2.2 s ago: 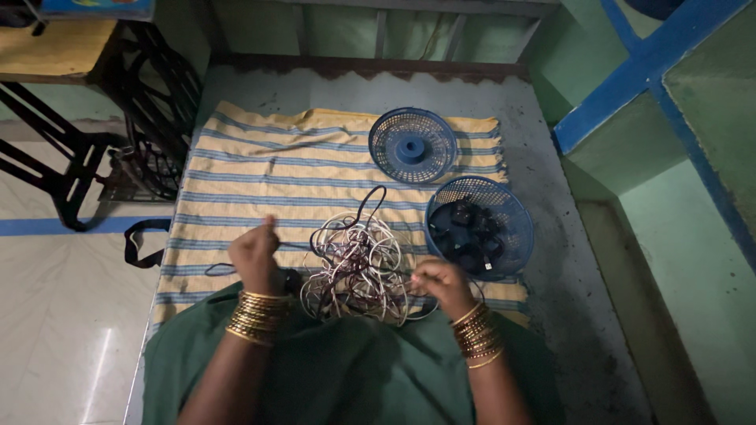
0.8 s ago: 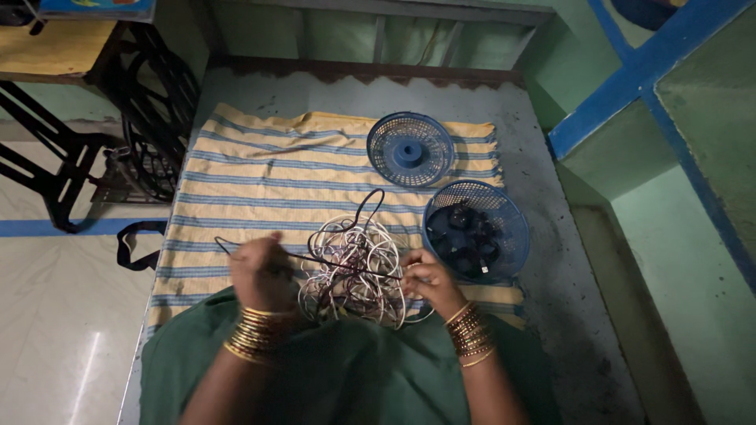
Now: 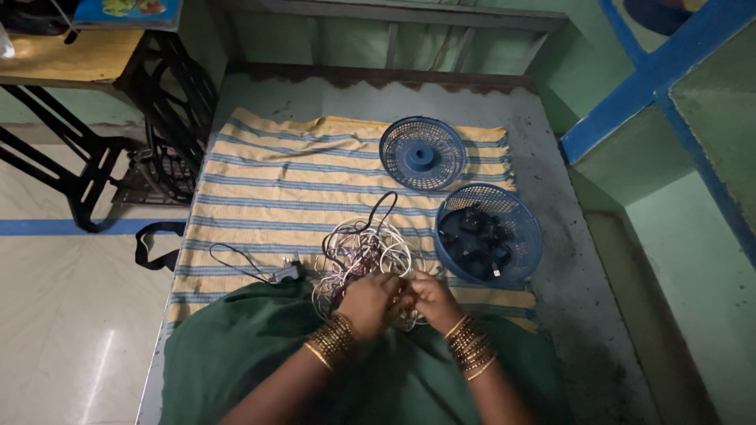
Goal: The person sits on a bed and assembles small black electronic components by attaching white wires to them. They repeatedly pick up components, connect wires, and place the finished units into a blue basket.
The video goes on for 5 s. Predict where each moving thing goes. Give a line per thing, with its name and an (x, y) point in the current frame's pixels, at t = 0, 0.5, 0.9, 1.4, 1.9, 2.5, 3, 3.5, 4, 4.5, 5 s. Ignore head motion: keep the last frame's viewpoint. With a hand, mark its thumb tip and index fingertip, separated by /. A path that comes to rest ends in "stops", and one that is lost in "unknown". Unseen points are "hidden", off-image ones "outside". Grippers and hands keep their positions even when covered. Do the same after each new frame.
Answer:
left hand: (409, 299)/(403, 281) (399, 292)/(392, 296) (342, 256)/(334, 286) (352, 252)/(345, 258) (389, 306)/(395, 293) (388, 293)/(389, 285) (395, 285)/(392, 286) (398, 289)/(396, 288) (396, 287)/(390, 289) (405, 305)/(398, 305) (378, 307)/(377, 305)
right hand: (410, 300)/(402, 295) (404, 307)/(399, 300) (411, 294)/(411, 295) (415, 288)/(413, 291) (403, 291)/(402, 292) (405, 286)/(401, 281) (401, 288)/(401, 279) (403, 288)/(399, 277) (408, 278)/(409, 272) (464, 254)/(469, 251) (508, 251)/(512, 250)

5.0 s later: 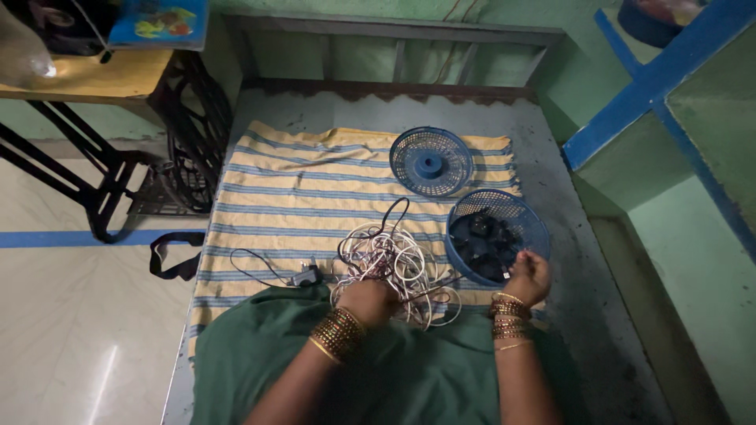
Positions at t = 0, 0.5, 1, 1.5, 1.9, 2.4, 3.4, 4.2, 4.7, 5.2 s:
left hand: (397, 307)/(396, 306) (421, 299)/(413, 288) (421, 289)/(422, 285) (417, 290)/(420, 294) (424, 301)/(426, 302) (417, 305)/(421, 307) (427, 294)/(419, 289) (406, 277)/(405, 267) (411, 276)/(413, 263) (413, 284)/(411, 275)
right hand: (519, 254)/(523, 253) (424, 282)/(422, 274) (422, 280)/(420, 265) (425, 278)/(424, 275) (458, 261)/(458, 257) (490, 247)/(488, 242) (438, 268)/(429, 269) (415, 293)/(415, 289) (416, 289)/(412, 288) (419, 281)/(416, 282)

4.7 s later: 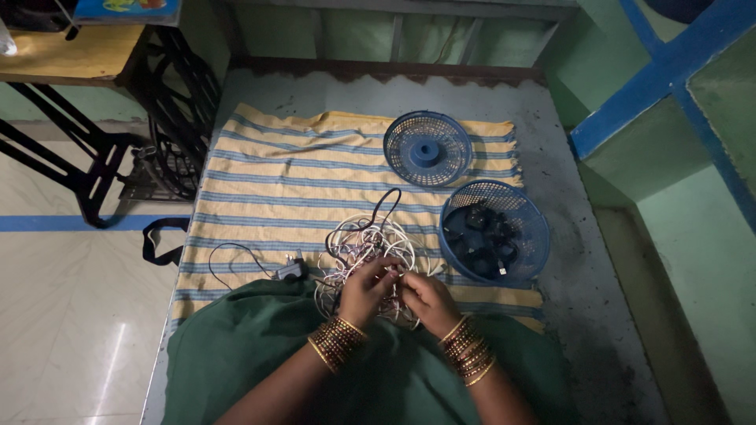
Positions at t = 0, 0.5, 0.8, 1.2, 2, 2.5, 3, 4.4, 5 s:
black charger with thin black cord: (291, 272) (291, 270) (291, 270) (290, 270) (288, 271) (294, 270) (313, 265) (280, 286) (267, 299)
left hand: (397, 275)/(400, 261) (400, 284)/(397, 274) (395, 281)/(397, 269) (396, 280)/(399, 269) (400, 285)/(395, 279) (401, 291)/(389, 287) (306, 236)/(297, 241) (364, 273)/(359, 280) (323, 241)/(316, 250)
right hand: (402, 289)/(398, 287) (405, 281)/(403, 282) (407, 282)/(406, 280) (412, 282)/(403, 286) (402, 292)/(401, 291) (400, 291)/(402, 284) (404, 285)/(413, 282) (372, 309)/(380, 312) (365, 348)/(371, 352)

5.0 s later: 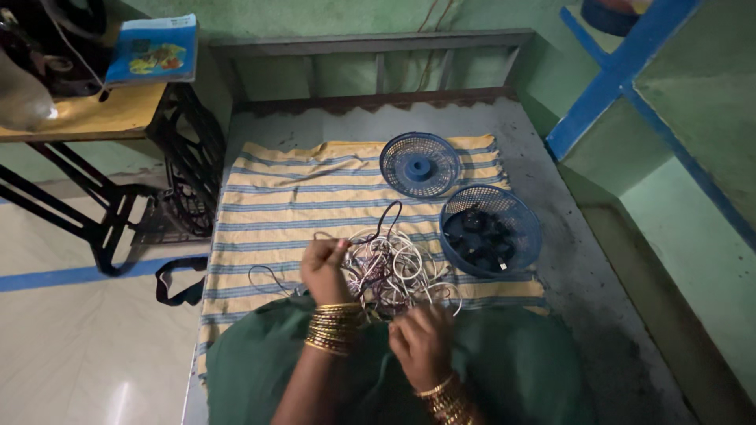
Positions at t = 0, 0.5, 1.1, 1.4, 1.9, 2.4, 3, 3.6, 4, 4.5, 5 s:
black charger with thin black cord: (302, 293) (322, 277) (323, 270) (321, 265) (317, 268) (320, 272) (321, 269) (320, 274) (325, 266) (333, 264) (324, 277)
left hand: (344, 243)/(339, 251) (388, 253)/(392, 254) (418, 280)/(418, 286) (400, 264)/(400, 270) (364, 243)/(367, 246) (416, 269)/(420, 273) (418, 273)/(422, 273) (415, 277)/(407, 288) (385, 257)/(387, 274) (290, 234)/(296, 245) (418, 277)/(412, 293)
right hand: (391, 324)/(397, 329) (428, 293)/(422, 298) (422, 292)/(416, 291) (406, 295)/(412, 300) (389, 328)/(396, 331) (424, 298)/(419, 297) (428, 295)/(420, 291) (415, 305)/(408, 298) (414, 303)/(406, 294) (395, 318)/(400, 333) (421, 296)/(411, 290)

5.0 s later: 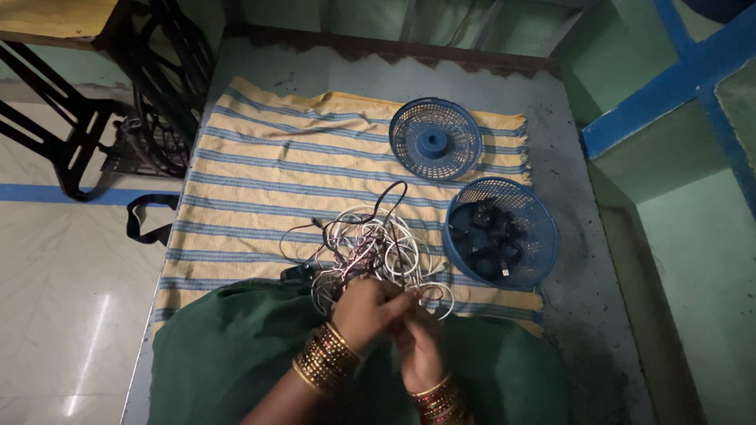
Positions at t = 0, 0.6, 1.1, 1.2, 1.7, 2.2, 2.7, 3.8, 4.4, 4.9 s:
black charger with thin black cord: (297, 274) (305, 275) (310, 306) (311, 306) (396, 347) (373, 342) (378, 352) (400, 308) (402, 282) (411, 277)
left hand: (412, 295)/(401, 310) (381, 270)/(376, 295) (225, 225)/(243, 249) (232, 225)/(252, 250) (414, 291)/(407, 308) (332, 247)/(332, 268) (327, 240)/(338, 240) (399, 283)/(399, 280) (393, 282)/(399, 283) (407, 287)/(395, 279)
right hand: (411, 313)/(400, 300) (402, 327)/(398, 319) (385, 347)/(386, 356) (389, 343)/(385, 351) (412, 313)/(402, 308) (380, 324)/(375, 332) (377, 326)/(367, 327) (414, 288)/(402, 276) (400, 293)/(411, 266) (423, 286)/(423, 266)

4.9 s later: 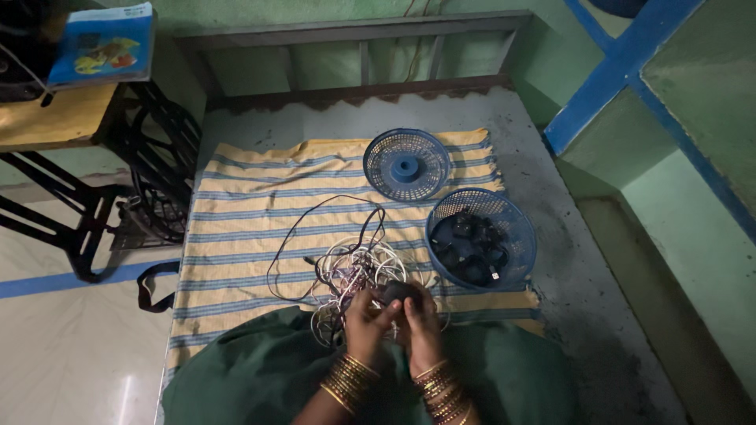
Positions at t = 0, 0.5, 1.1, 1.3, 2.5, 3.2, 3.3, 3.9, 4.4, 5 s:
black charger with thin black cord: (399, 294) (418, 300) (396, 295) (393, 299) (385, 299) (385, 276) (384, 274) (376, 276) (378, 282) (363, 276)
left hand: (397, 304)/(386, 299) (424, 337)/(414, 339) (383, 296)/(394, 294) (373, 293)/(391, 295) (373, 286)/(383, 289) (387, 287)/(376, 263) (387, 285)/(374, 258) (375, 281)/(366, 258) (373, 279)/(377, 271) (352, 269)/(358, 262)
right hand: (410, 300)/(409, 282) (437, 287)/(423, 288) (390, 303)/(396, 284) (381, 310)/(392, 282) (387, 312)/(396, 283) (404, 271)/(400, 262) (404, 272)/(399, 264) (389, 290)/(395, 270) (386, 290)/(392, 269) (387, 310)/(390, 303)

